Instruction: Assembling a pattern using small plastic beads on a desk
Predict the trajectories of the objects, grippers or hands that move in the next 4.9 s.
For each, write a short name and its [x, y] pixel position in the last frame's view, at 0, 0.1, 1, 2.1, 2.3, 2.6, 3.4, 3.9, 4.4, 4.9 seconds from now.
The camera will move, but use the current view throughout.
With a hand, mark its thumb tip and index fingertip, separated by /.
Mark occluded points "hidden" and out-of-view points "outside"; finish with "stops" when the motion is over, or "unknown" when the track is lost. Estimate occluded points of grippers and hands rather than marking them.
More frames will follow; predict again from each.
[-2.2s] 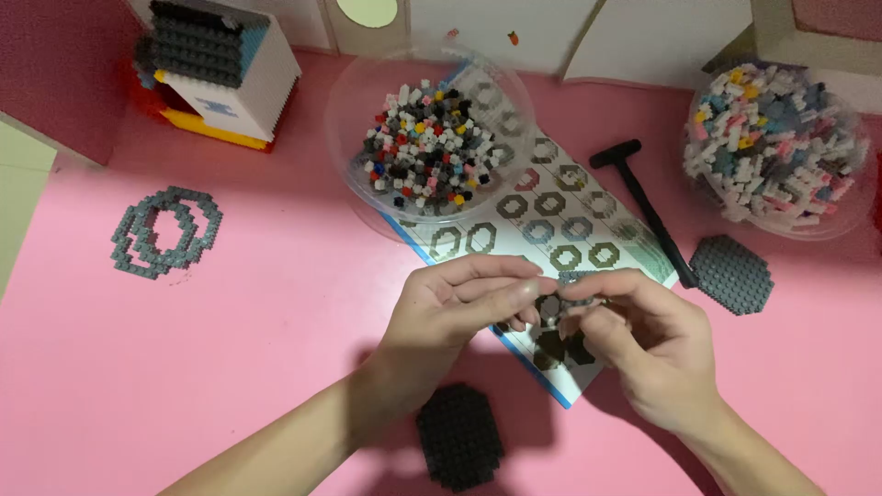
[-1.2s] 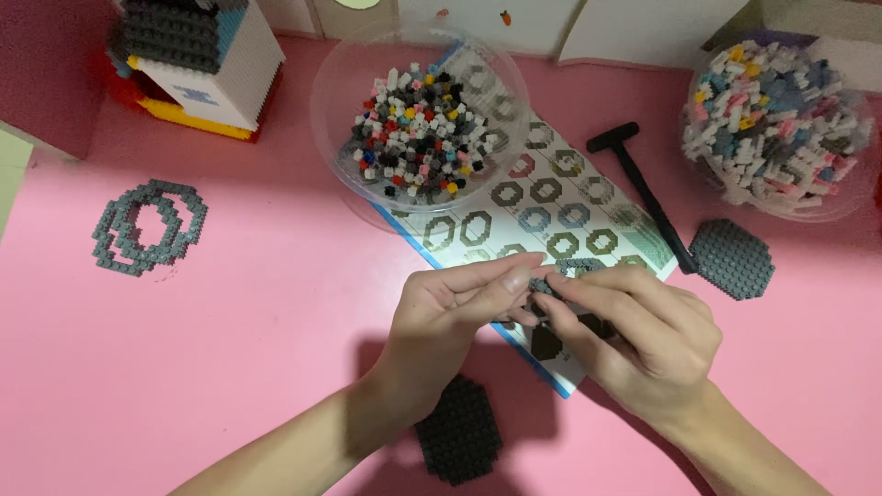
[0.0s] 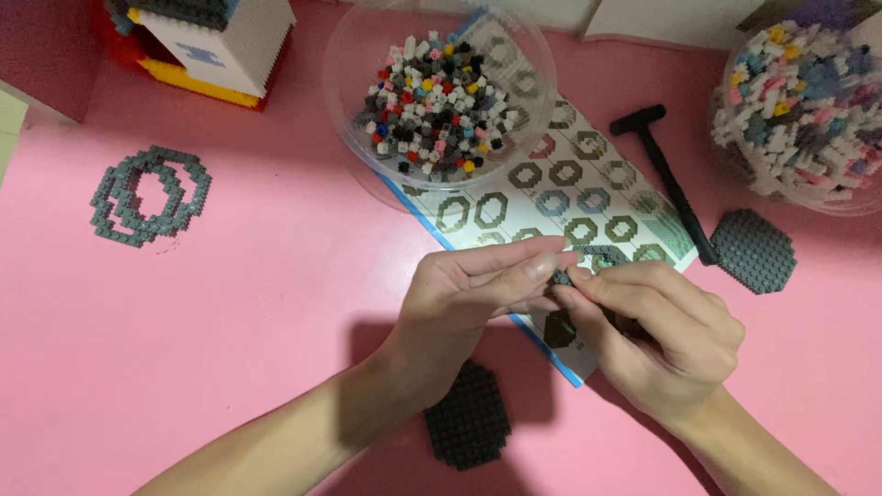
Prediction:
left hand: [547, 265]/[566, 243] [544, 266]/[565, 242] [542, 269]/[553, 248] [538, 258]/[557, 244] [538, 254]/[564, 250] [541, 256]/[565, 259] [541, 264]/[555, 247] [551, 263]/[560, 246] [549, 278]/[556, 284] [549, 290]/[557, 285]

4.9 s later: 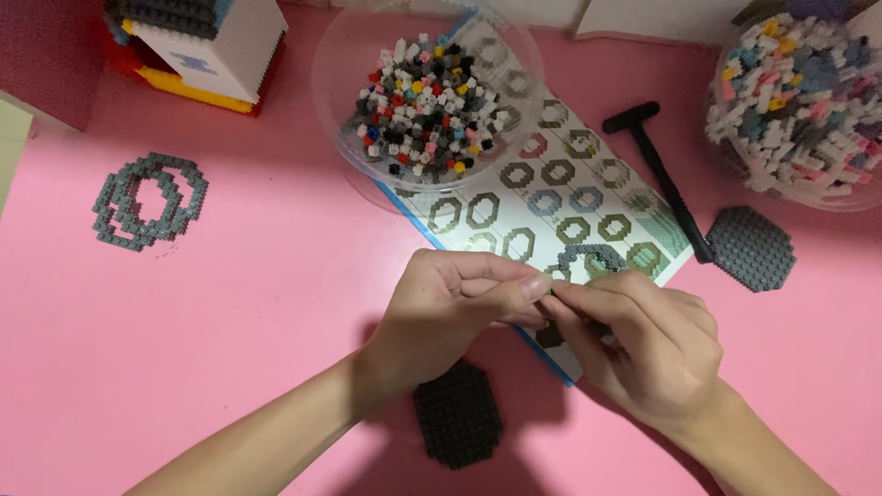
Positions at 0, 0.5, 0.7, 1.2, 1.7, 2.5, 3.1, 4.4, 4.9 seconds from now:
left hand: [538, 289]/[548, 284] [531, 259]/[549, 271] [524, 254]/[539, 263] [532, 264]/[538, 265] [525, 258]/[529, 257] [521, 254]/[529, 246] [527, 260]/[530, 252] [529, 260]/[534, 261] [530, 267]/[534, 264]
right hand: [552, 301]/[572, 291] [624, 253]/[598, 207] [610, 257]/[617, 186] [581, 285]/[582, 264] [574, 285]/[574, 264] [551, 286]/[560, 270] [551, 283]/[559, 276] [554, 285]/[556, 274] [553, 293]/[556, 286]

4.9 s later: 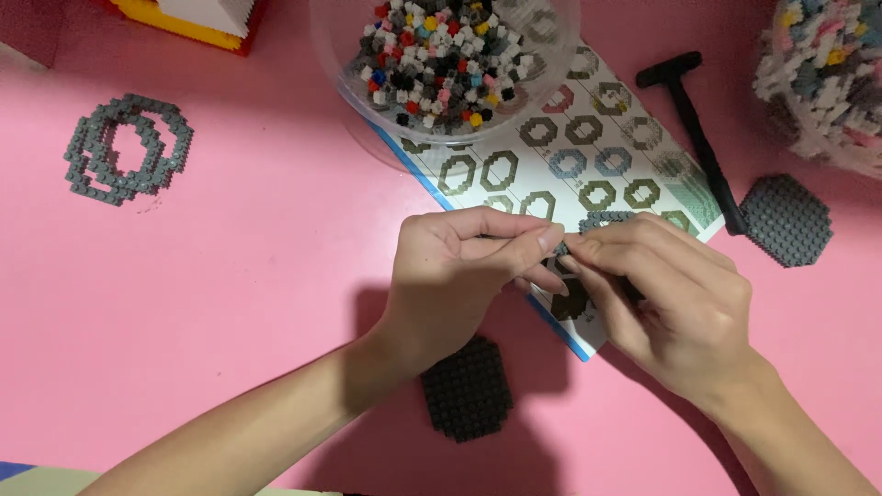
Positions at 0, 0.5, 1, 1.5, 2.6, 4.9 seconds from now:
small black plastic hammer: [697, 135] [697, 135] [697, 135] [696, 135] [679, 216] [645, 173]
short gray bead strip: [561, 251] [577, 245] [570, 239] [555, 214] [553, 214] [560, 212]
left hand: [553, 236]/[555, 233] [562, 237]/[567, 231] [548, 242]/[544, 240] [532, 222]/[521, 222] [518, 219]/[502, 244] [528, 219]/[527, 215]
right hand: [577, 265]/[580, 257] [581, 258]/[595, 240] [592, 251]/[600, 234] [687, 187]/[723, 169] [773, 183]/[752, 250] unknown

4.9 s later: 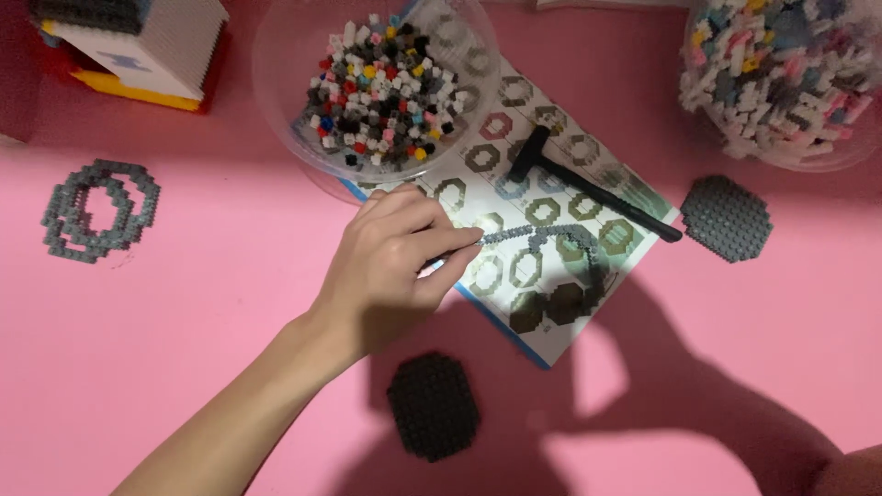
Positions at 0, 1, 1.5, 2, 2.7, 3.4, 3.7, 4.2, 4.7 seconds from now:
short gray bead strip: [506, 234] [518, 231] [512, 233] [512, 232] [522, 278] [528, 278] stops
left hand: [476, 244]/[476, 240] [488, 239]/[489, 234] [483, 242]/[482, 232] [480, 248]/[485, 244] [520, 307]/[511, 245] [526, 294]/[517, 254] [530, 296]/[519, 252] stops

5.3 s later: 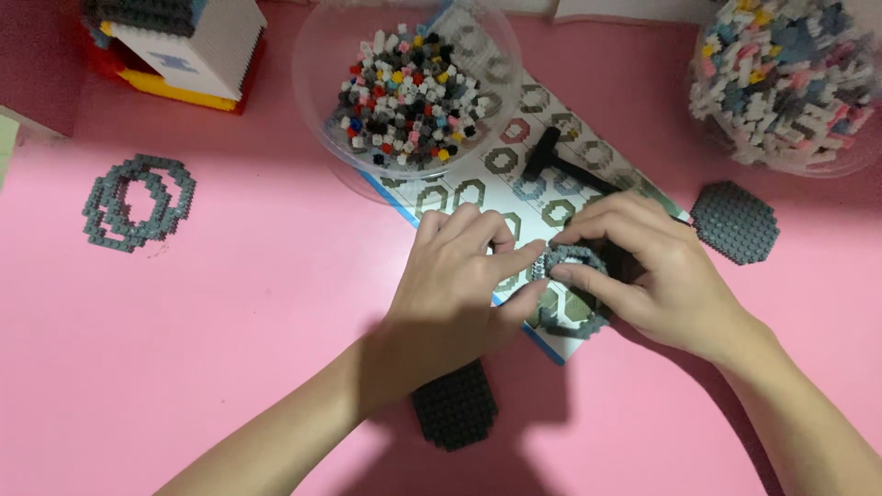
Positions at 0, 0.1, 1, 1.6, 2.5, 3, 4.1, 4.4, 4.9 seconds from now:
gray bead ring: [572, 291] [573, 294] [569, 286] [560, 292] [556, 293] [561, 297] [558, 280] [559, 288] [559, 290]
left hand: [543, 280]/[542, 254] [533, 284]/[542, 257] [542, 275]/[552, 255] [540, 277]/[551, 262] [541, 282]/[561, 265] [546, 286]/[566, 286] [533, 267]/[542, 243] [534, 274]/[548, 254] [536, 272]/[545, 252]
right hand: [559, 270]/[558, 240] [561, 277]/[563, 246] [593, 255]/[577, 248] [580, 266]/[568, 255] [574, 264]/[564, 251] [568, 267]/[562, 260] [586, 264]/[576, 244] [576, 253]/[563, 246] [576, 252]/[562, 251]

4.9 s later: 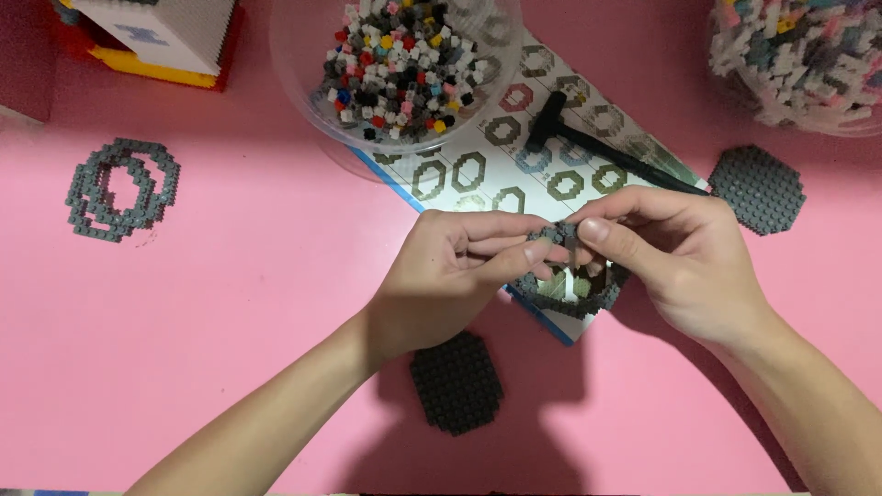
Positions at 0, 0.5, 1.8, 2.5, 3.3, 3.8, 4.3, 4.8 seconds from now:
small black plastic hammer: [612, 156] [612, 156] [612, 156] [621, 173] [632, 219] [673, 218] [660, 262] [649, 272]
gray bead ring: [569, 269] [569, 270] [562, 263] [535, 262] stops
left hand: [544, 250]/[553, 228] [542, 249]/[553, 228] [539, 244]/[542, 222] [515, 229]/[509, 232] [515, 229]/[505, 240] [516, 237]/[516, 226] stops
right hand: [587, 228]/[572, 227] [584, 227]/[574, 227] [595, 214]/[584, 228] [691, 161]/[691, 179] [684, 157]/[704, 217] [714, 152]/[706, 204] [693, 186]/[697, 239] [666, 198]/[665, 245]

